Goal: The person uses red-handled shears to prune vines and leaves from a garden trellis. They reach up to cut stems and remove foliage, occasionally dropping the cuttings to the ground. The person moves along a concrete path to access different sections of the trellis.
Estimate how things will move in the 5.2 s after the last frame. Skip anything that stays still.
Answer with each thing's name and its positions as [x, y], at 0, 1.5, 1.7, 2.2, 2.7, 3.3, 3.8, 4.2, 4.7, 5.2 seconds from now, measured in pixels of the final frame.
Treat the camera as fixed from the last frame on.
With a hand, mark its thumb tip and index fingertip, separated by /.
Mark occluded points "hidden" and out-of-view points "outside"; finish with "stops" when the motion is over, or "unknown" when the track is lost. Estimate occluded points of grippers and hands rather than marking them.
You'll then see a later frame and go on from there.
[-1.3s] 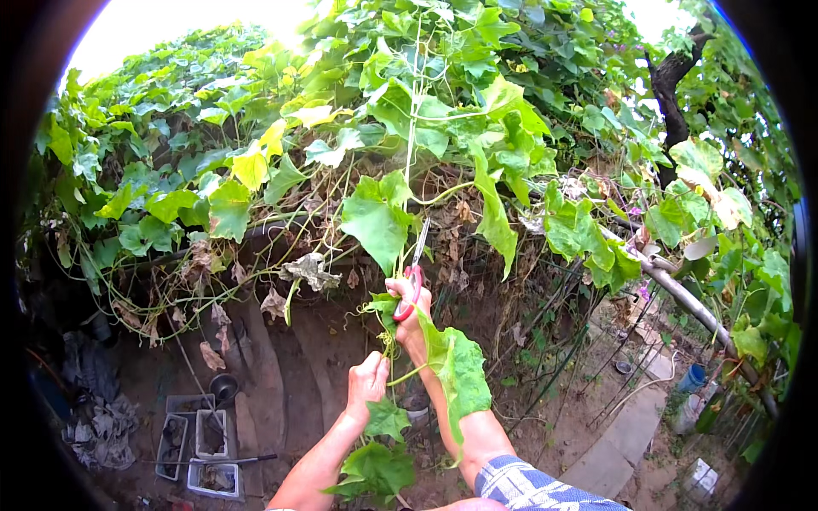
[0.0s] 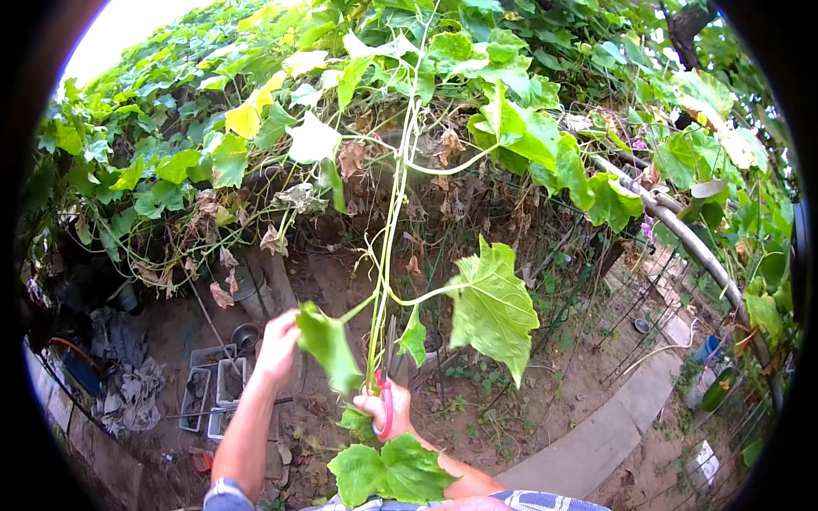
red-handled shears: [385, 399] [381, 458] [374, 429] [364, 356] [317, 285] [324, 352] [425, 425] [428, 478] [425, 482] hidden
long leafy vine: [381, 313] [288, 397] [298, 437] [309, 400] [295, 363] [294, 389] [276, 441] outside hidden hidden
left hand: [310, 326]/[317, 321] [274, 447]/[279, 456] [256, 442]/[261, 449] [247, 412]/[257, 411] [274, 383]/[253, 346] [315, 402]/[314, 401] [251, 428]/[242, 433] outside outside [274, 123]/[268, 136]
right hand: [356, 400]/[361, 389] [377, 459]/[381, 463] [375, 437]/[374, 443] [356, 377]/[357, 374] [300, 312]/[301, 304] [327, 365]/[330, 358] [425, 432]/[431, 430] [424, 482]/[434, 480] [420, 486]/[428, 486] [450, 480]/[459, 482]

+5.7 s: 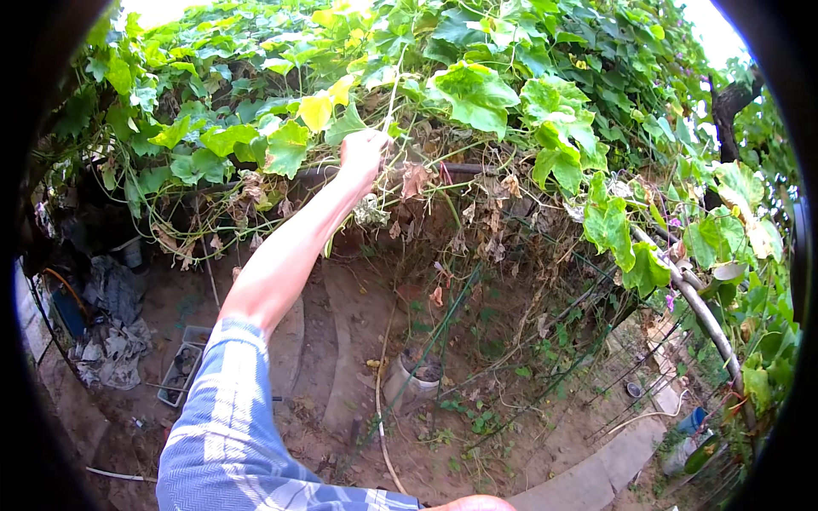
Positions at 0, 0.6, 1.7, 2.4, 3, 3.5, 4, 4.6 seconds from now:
red-handled shears: hidden [448, 123] [484, 145] [448, 315] [424, 434] [415, 472] [415, 445] [406, 280]
thin bare vine stem: [389, 121] [426, 131] [425, 131] [416, 364] [263, 473] hidden hidden hidden
left hand: [386, 139]/[390, 144] [425, 159]/[418, 166] [423, 148]/[432, 151] [409, 385]/[407, 386] [248, 491]/[249, 490] outside [241, 396]/[238, 386] [302, 108]/[292, 86]
right hand: [455, 503]/[462, 508] [444, 103]/[432, 112] [460, 148]/[458, 153] [424, 316]/[431, 331] [413, 440]/[417, 446] [419, 485]/[420, 476] [421, 447]/[408, 454] [401, 281]/[400, 296]

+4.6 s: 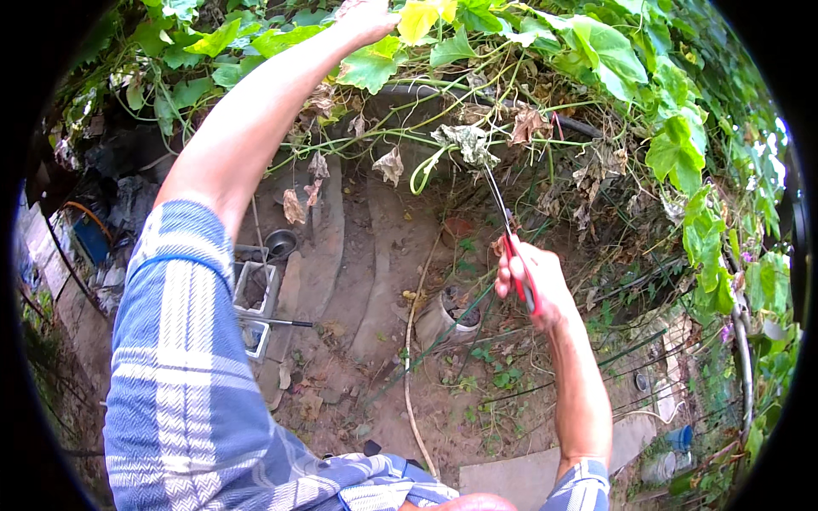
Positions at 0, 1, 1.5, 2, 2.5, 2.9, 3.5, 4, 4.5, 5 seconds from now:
red-handled shears: [513, 243] [441, 91] [454, 105] [485, 287] [517, 186] [458, 51] [412, 306] [464, 476] [492, 456] [523, 488]
yellow leaf: [417, 22] [436, 14] [330, 48] [304, 114] hidden hidden hidden hidden hidden hidden
yellow-green leaf: [444, 9] [444, 9] [444, 9] [444, 9] [393, 8] [414, 4] [273, 285] hidden hidden hidden
left hand: [401, 14]/outside [423, 35]/[406, 33] outside/[320, 7] [373, 89]/[359, 68] [366, 24]/[359, 28] [408, 35]/[403, 34] [249, 292]/[246, 286] [271, 436]/[269, 430] [423, 339]/[426, 323] [730, 315]/[740, 291]
right hand: [507, 243]/[501, 260] [450, 95]/[460, 95] [459, 111]/[469, 114] [489, 301]/[502, 294] [513, 197]/[527, 183] [467, 64]/[478, 64] [418, 310]/[425, 312] [457, 476]/[463, 483] [487, 458]/[484, 468] [516, 491]/[515, 500]

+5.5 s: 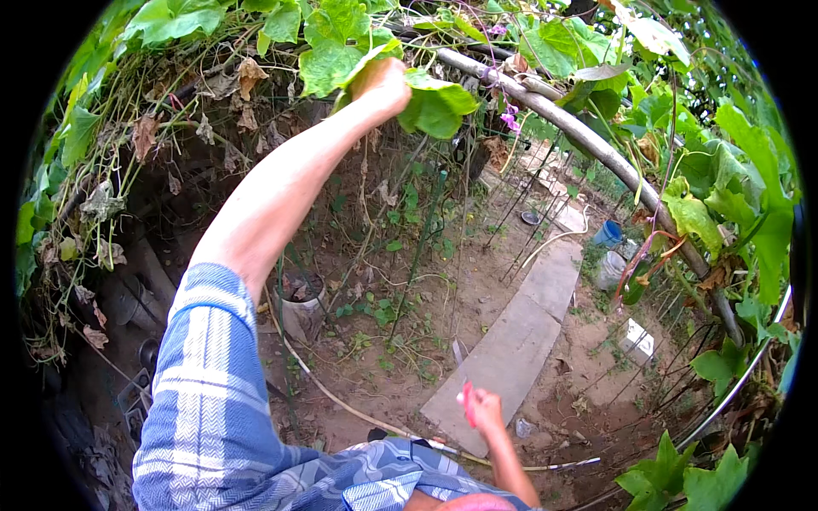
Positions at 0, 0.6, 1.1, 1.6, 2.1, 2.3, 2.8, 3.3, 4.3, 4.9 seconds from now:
red-handled shears: [467, 390] [438, 110] [429, 145] [419, 131] [364, 111] [333, 104] [305, 116] [423, 384] [447, 469] [460, 495]
bunch of broad green leaves: [415, 96] [378, 88] [401, 105] [322, 96] [274, 124] [278, 128] [291, 160] [262, 378] hidden hidden
left hand: [390, 82]/[392, 83] [361, 89]/[370, 84] [367, 66]/[369, 67] [300, 81]/[305, 71] [267, 128]/[271, 112] [277, 131]/[273, 118] [267, 160]/[267, 145] [257, 390]/[253, 392] [359, 331]/[361, 327] [333, 404]/[332, 407]
right hand: [457, 393]/[463, 400] [437, 93]/[419, 104] [412, 113]/[413, 138] [412, 128]/[414, 151] [352, 108]/[365, 131] [319, 100]/[339, 121] [298, 124]/[316, 136] [418, 389]/[427, 400] [444, 461]/[450, 475] [459, 490]/[458, 505]

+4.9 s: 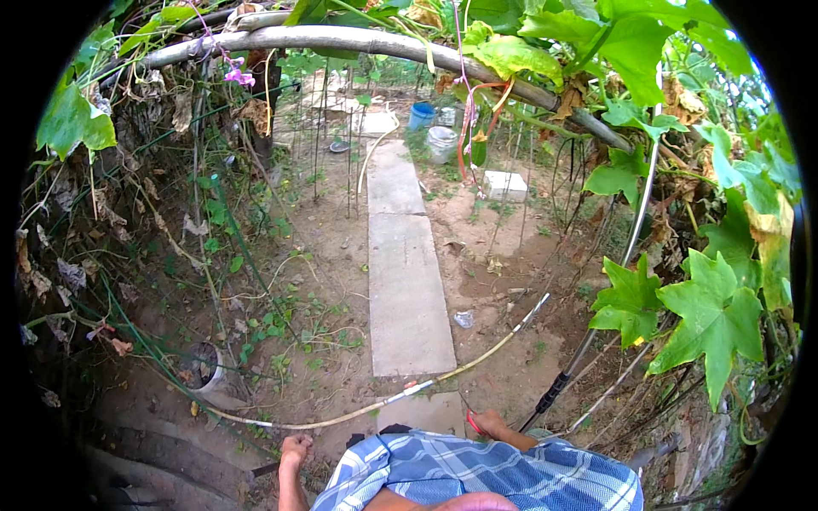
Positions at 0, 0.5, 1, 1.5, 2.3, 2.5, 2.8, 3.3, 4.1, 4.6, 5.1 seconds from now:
red-handled shears: [470, 418] [459, 408] [475, 406] hidden hidden hidden hidden hidden [479, 381] [505, 416] [554, 417]
pointed lobed green leaves with stem: [711, 319] [711, 319] [711, 319] [711, 319] [711, 319] [711, 319] [711, 319] [711, 319] [711, 319] [711, 319] [707, 287]
left hand: [309, 440]/[311, 443] [335, 418]/[336, 419] [355, 393]/[355, 395] [412, 140]/[418, 124] outside outside/[328, 10] [285, 52]/[336, 63] [361, 255]/[383, 265] [502, 179]/[502, 169] [616, 293]/[622, 273] [685, 270]/[709, 254]
right hand: [465, 416]/[478, 426] [452, 408]/[465, 413] [468, 405]/[478, 409] [466, 409]/[479, 416] [462, 392]/[478, 401] [464, 391]/[479, 401] [467, 395]/[482, 405] [468, 417]/[479, 427] [471, 389]/[470, 392] [495, 424]/[494, 422] [543, 431]/[541, 422]

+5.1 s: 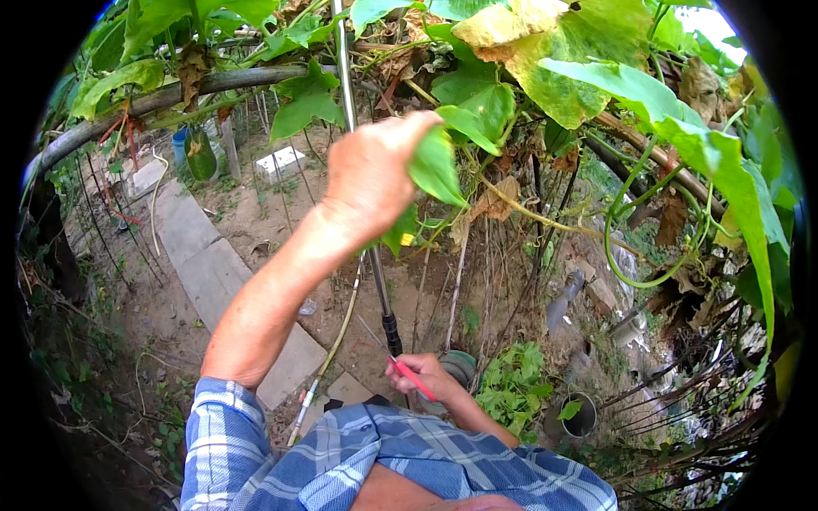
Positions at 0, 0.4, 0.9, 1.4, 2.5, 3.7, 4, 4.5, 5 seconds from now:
red-handled shears: [397, 364] [459, 280] [477, 186] [466, 185] [511, 269] [448, 269] [411, 272] [419, 353] [446, 469]
pointed lobed green leaves with stem: [444, 153] [390, 134] [372, 144] [366, 142] [437, 247] [360, 331] [351, 347] [303, 411] [276, 421]
left hand: [414, 151]/[437, 116] [387, 117]/[387, 106] [388, 108]/[392, 100] [377, 103]/[379, 78] [462, 240]/[460, 229] [360, 321]/[356, 315] [351, 334]/[349, 327] [298, 402]/[296, 401] [308, 429]/[304, 426]
right hand: [396, 384]/[390, 376] [467, 306]/[434, 291] [495, 187]/[453, 209] [473, 187]/[447, 207] [489, 284]/[518, 281] [427, 287]/[456, 291] [396, 292]/[421, 294] [412, 371]/[429, 368] [435, 474]/[451, 479]

